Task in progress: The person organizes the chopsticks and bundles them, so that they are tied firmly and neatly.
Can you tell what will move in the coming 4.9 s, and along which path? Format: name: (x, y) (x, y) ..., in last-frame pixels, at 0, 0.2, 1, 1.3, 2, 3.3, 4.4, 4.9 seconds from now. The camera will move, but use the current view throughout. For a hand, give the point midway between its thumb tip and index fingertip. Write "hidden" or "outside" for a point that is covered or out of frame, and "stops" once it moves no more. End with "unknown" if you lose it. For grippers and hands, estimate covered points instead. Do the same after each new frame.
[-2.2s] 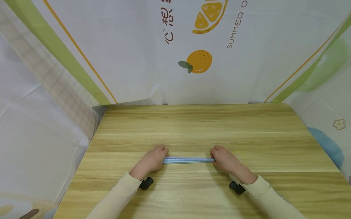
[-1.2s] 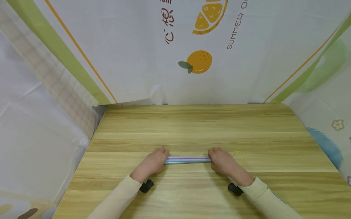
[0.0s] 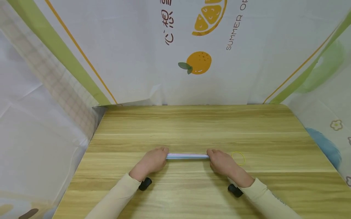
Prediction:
left hand: (162, 158) (163, 159) (166, 158) (168, 161) (170, 158) (170, 157) (170, 155) (166, 153)
right hand: (209, 159) (209, 160) (211, 159) (211, 159) (211, 158) (205, 157) (210, 156) (213, 145)

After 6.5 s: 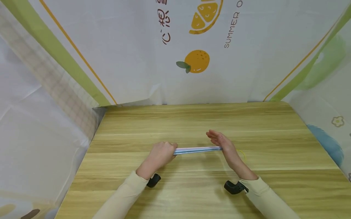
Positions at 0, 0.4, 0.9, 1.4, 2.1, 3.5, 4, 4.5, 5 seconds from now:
right hand: (211, 133) (211, 133) (215, 132) (215, 131) (212, 133) (211, 135) (228, 138) (233, 159) (235, 160)

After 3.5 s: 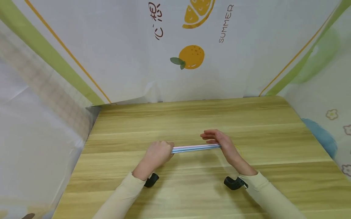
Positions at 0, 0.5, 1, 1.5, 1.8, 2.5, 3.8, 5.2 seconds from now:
yellow rubber band: hidden hidden hidden hidden (231, 150) (221, 143) (213, 149) (218, 144)
right hand: (207, 132) (224, 134) (230, 155) (231, 157) (231, 155) (221, 145) (213, 152) (219, 139)

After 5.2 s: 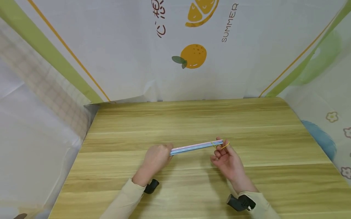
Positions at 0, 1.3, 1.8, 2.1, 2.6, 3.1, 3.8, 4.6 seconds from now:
yellow rubber band: (219, 145) (209, 148) (210, 145) (211, 145) (208, 146) (207, 144) (211, 143) (212, 140)
right hand: (220, 140) (206, 148) (206, 149) (203, 150) (204, 153) (202, 154) (211, 146) (213, 141)

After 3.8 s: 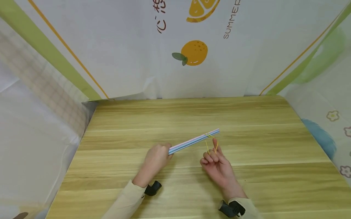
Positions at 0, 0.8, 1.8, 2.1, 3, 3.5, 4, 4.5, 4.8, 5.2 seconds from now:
bundle of pastel chopsticks: (188, 143) (191, 144) (185, 151) (184, 153) (185, 153) (183, 152) (186, 153) (189, 153) (188, 153) (185, 151)
yellow rubber band: (211, 142) (212, 139) (215, 148) (213, 152) (210, 152) (205, 149) (210, 151) (208, 152) (208, 151) (206, 150)
left hand: (166, 153) (170, 155) (163, 154) stops
right hand: (212, 145) (213, 140) (216, 143) (210, 149) (214, 150) (211, 147) (207, 151) (204, 153) (202, 152) (208, 151)

